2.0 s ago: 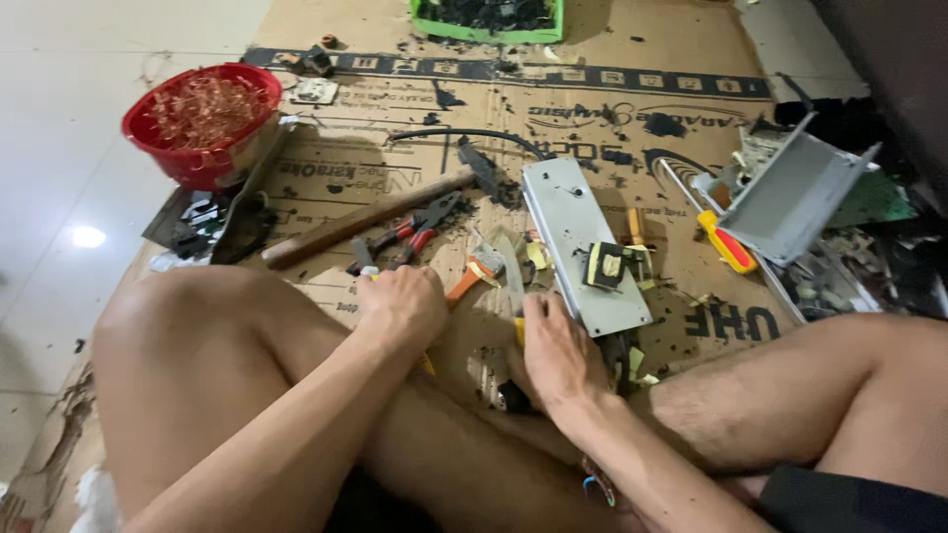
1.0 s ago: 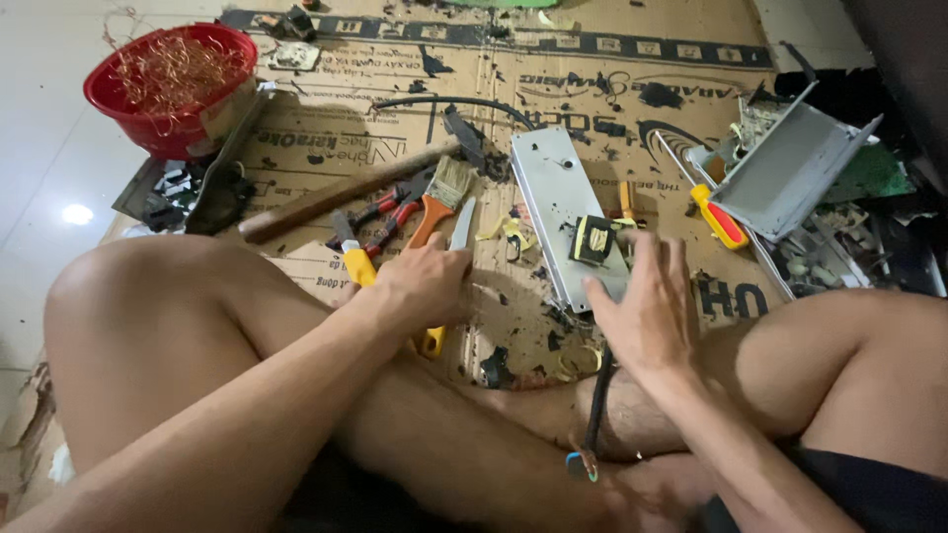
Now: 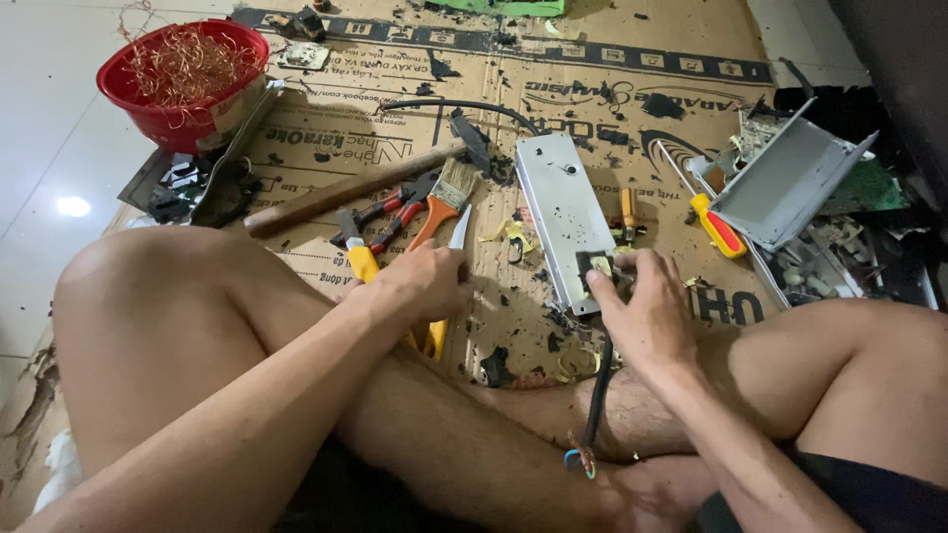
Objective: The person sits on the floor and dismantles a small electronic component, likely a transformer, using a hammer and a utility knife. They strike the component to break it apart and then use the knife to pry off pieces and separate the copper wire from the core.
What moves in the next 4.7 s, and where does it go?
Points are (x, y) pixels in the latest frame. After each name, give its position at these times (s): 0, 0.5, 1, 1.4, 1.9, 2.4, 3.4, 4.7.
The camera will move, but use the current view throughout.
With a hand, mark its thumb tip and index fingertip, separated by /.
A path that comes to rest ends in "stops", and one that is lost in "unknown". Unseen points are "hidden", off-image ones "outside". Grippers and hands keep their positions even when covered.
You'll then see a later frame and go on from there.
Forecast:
wooden-handled hammer: (379, 179) (379, 179) (379, 179) (379, 179) (379, 179) (384, 176) (498, 170) (520, 193)
screwdriver with amber handle: (628, 222) (630, 215) (706, 214) (632, 223) (663, 191) (650, 184) (617, 201) (673, 226)
yellow utility knife: (363, 262) (356, 246) (372, 251) (388, 213) (414, 219) (413, 259) stops
left hand: (472, 289)/(464, 284) (396, 268)/(385, 261) (401, 278)/(361, 237) (406, 249)/(386, 214) (441, 264)/(418, 250) (369, 212)/(349, 174) (516, 191)/(512, 226) (533, 254)/(504, 217)
right hand: (597, 275)/(619, 266) (643, 254)/(632, 238) (717, 195)/(718, 209) (637, 204)/(644, 209) (631, 226)/(650, 185) (612, 191)/(607, 230) (581, 243)/(601, 254) (634, 260)/(650, 268)

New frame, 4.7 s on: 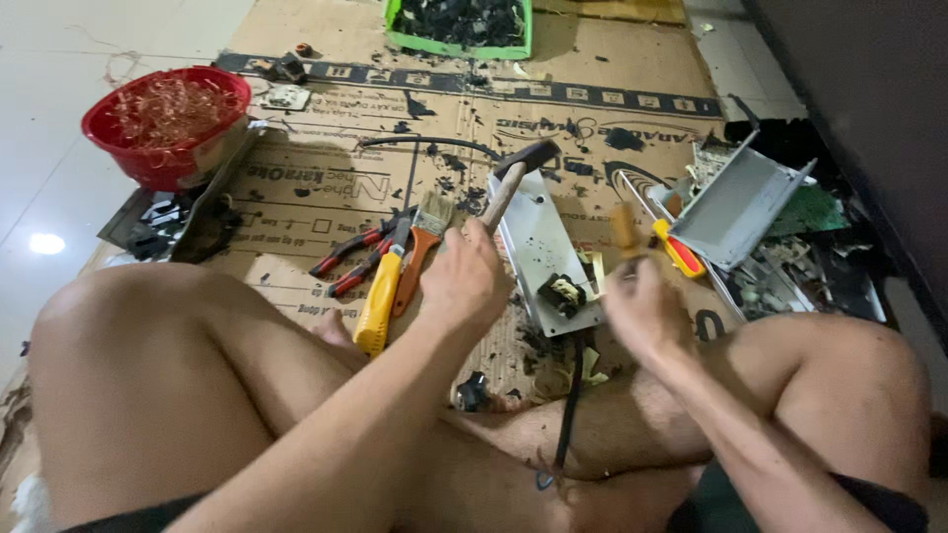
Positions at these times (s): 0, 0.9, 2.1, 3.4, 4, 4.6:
wooden-handled hammer: (486, 225) (482, 257) stops
small black transformer with yellow tape: (561, 295) (561, 310) (616, 289) (560, 290) (563, 287) (563, 298)
screwdriver with amber handle: (628, 252) (578, 279) (647, 265) (576, 277) (667, 275) (645, 269)
strip of pale yellow tape: hidden (600, 264) (563, 295) (340, 302) stops
left hand: (503, 281)/(475, 247) (547, 317)/(541, 297) (533, 296)/(538, 287) (534, 312)/(518, 283) (562, 314)/(547, 293) (566, 316)/(544, 295)
right hand: (596, 284)/(613, 291) (563, 335)/(582, 305) (642, 276)/(619, 292) (593, 312)/(608, 281) (631, 274)/(625, 286) (610, 278)/(614, 288)

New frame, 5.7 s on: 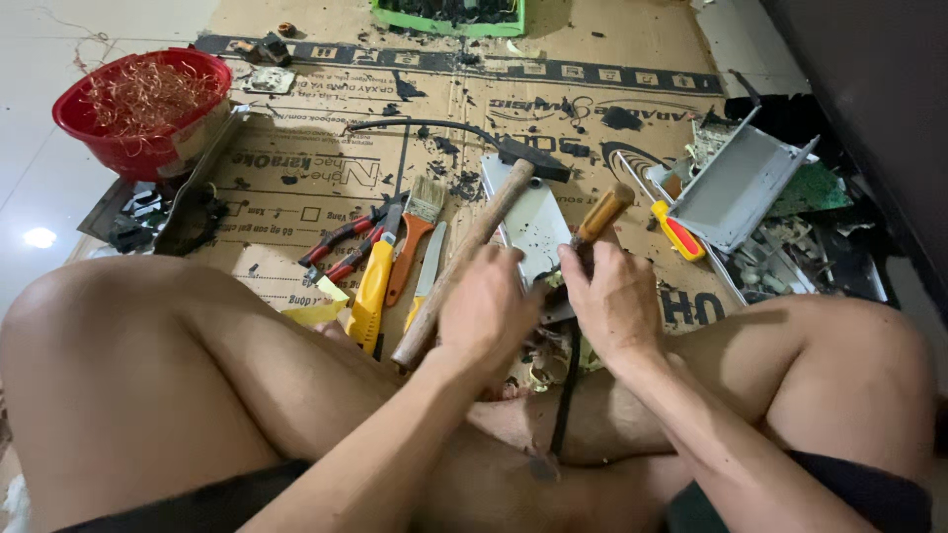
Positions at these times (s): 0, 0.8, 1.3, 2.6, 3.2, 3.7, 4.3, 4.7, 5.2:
wooden-handled hammer: (474, 243) (502, 188) (534, 203) (507, 298) (428, 225) stops
small black transformer with yellow tape: (550, 287) (546, 302) (546, 302) (546, 302) (546, 302) (545, 296) (535, 317) (540, 322) (546, 318)
screwdriver with amber handle: (587, 234) (576, 227) (572, 233) hidden (701, 264) (674, 277) stops
left hand: (541, 292)/(523, 271) (498, 208)/(493, 264) (500, 307)/(452, 356) (497, 349)/(463, 380) (449, 249)/(416, 238) (547, 302)/(535, 289) (531, 332)/(536, 312) (534, 317)/(538, 299) (523, 301)/(526, 303)
right hand: (549, 253)/(578, 280) (541, 249)/(564, 260) (555, 254)/(567, 268) (561, 277)/(567, 305) (664, 254)/(655, 265) (558, 310)/(553, 286) (556, 317)/(552, 313) (575, 301)/(585, 314) (569, 290)/(556, 304)

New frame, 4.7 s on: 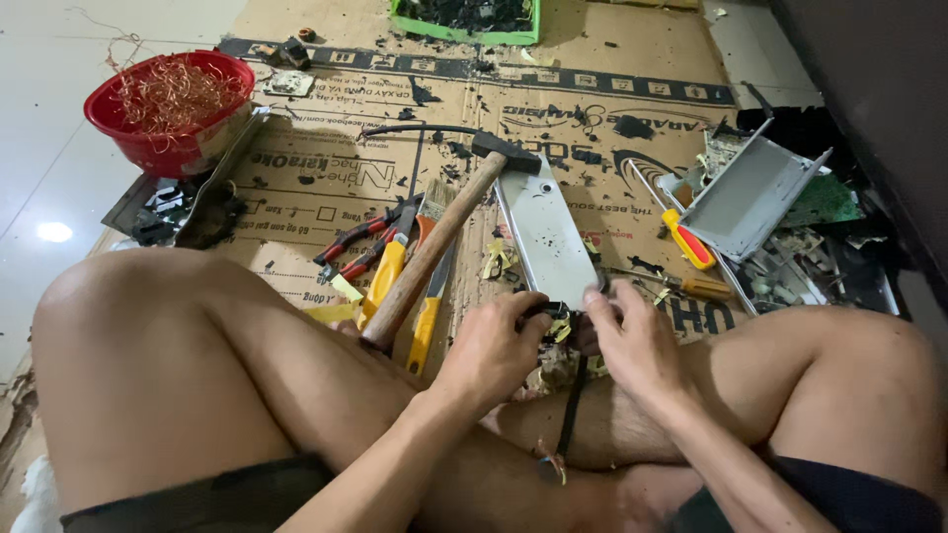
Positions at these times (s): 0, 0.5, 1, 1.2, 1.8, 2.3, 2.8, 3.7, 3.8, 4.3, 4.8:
small black transformer with yellow tape: (552, 321) (558, 317) (485, 299) (478, 296) (476, 298) (506, 325) (508, 335) (495, 354) (495, 352) (452, 313) (479, 305)
left hand: (545, 318)/(549, 300) (535, 301)/(537, 304) (468, 287)/(487, 293) (461, 287)/(475, 294) (470, 276)/(492, 283) (516, 300)/(516, 317) (514, 294)/(520, 303) (456, 256)/(461, 268) (411, 220)/(420, 236) (174, 193)/(219, 194) (426, 229)/(442, 235)
right hand: (586, 303)/(595, 317) (580, 291)/(566, 306) (572, 376)/(541, 352) (554, 364)/(528, 355) (593, 239)/(587, 241) (528, 308)/(526, 306) (540, 273)/(507, 294) (505, 327)/(492, 326) (507, 327)/(491, 325) (471, 294)/(475, 285) (497, 287)/(493, 286)

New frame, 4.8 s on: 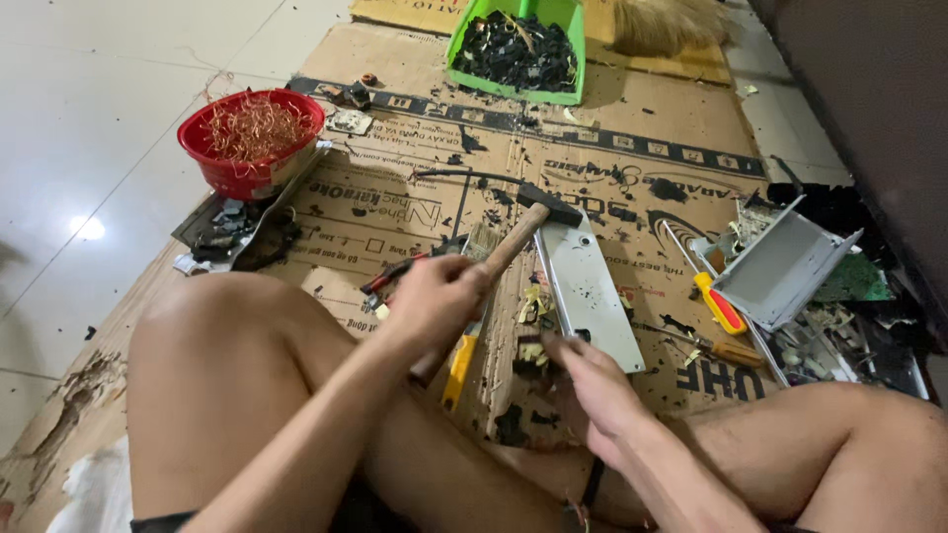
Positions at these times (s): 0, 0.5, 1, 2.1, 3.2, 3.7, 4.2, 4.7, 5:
small black transformer with yellow tape: (533, 357) (548, 349) (550, 359) (517, 302) (543, 343) (541, 356) (541, 364) (533, 373) (530, 372)
left hand: (483, 278)/(494, 283) (548, 354)/(538, 329) (539, 371)/(544, 342) (496, 306)/(518, 304) (533, 351)/(531, 318) (547, 373)/(537, 338) (547, 353)/(540, 342) (553, 361)/(541, 348) (552, 362)/(541, 352)
right hand: (544, 339)/(537, 336) (577, 325)/(560, 329) (572, 354)/(571, 359) (593, 318)/(580, 326) (554, 347)/(561, 341) (555, 362)/(550, 344) (553, 365)/(544, 353) (552, 368)/(546, 359) (560, 368)/(553, 359)

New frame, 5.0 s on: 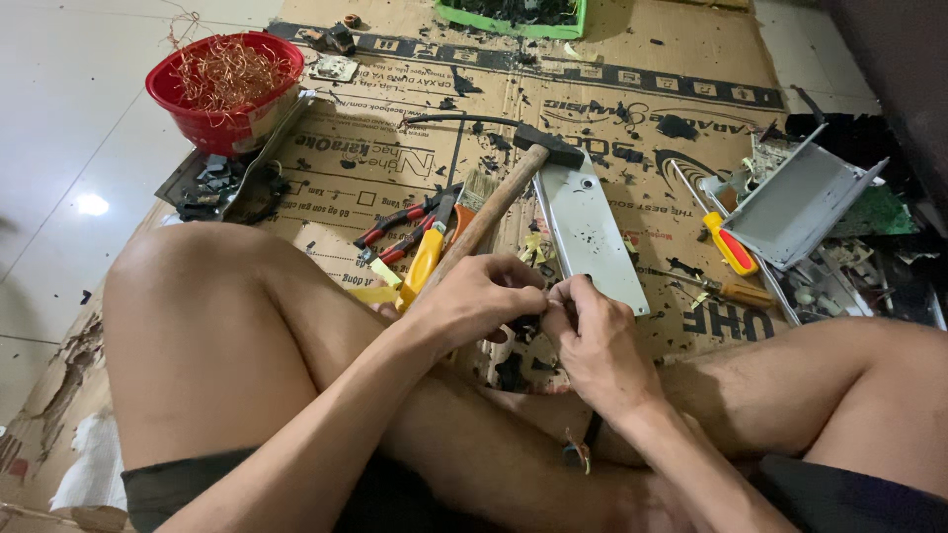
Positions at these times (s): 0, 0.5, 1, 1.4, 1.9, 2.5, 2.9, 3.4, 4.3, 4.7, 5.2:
small black transformer with yellow tape: (527, 315) (514, 299) (511, 296) (512, 285) (504, 262) (529, 278) (521, 306) (527, 305) (529, 318) stops
left hand: (549, 302)/(538, 294) (533, 273)/(522, 273) (534, 274)/(521, 268) (515, 255)/(514, 263) (492, 245)/(496, 258) (509, 268)/(502, 275) (546, 284)/(533, 289) (540, 282)/(531, 285) (564, 300)/(551, 302) (555, 305)/(563, 303) (556, 302)/(552, 298)
right hand: (559, 310)/(551, 302) (580, 307)/(574, 282) (535, 316)/(537, 288) (545, 319)/(535, 306) (530, 309)/(516, 306) (524, 298)/(534, 286) (545, 312)/(538, 307) (567, 295)/(553, 299) (558, 311)/(543, 294) (562, 307)/(543, 304) (578, 277)/(543, 299)

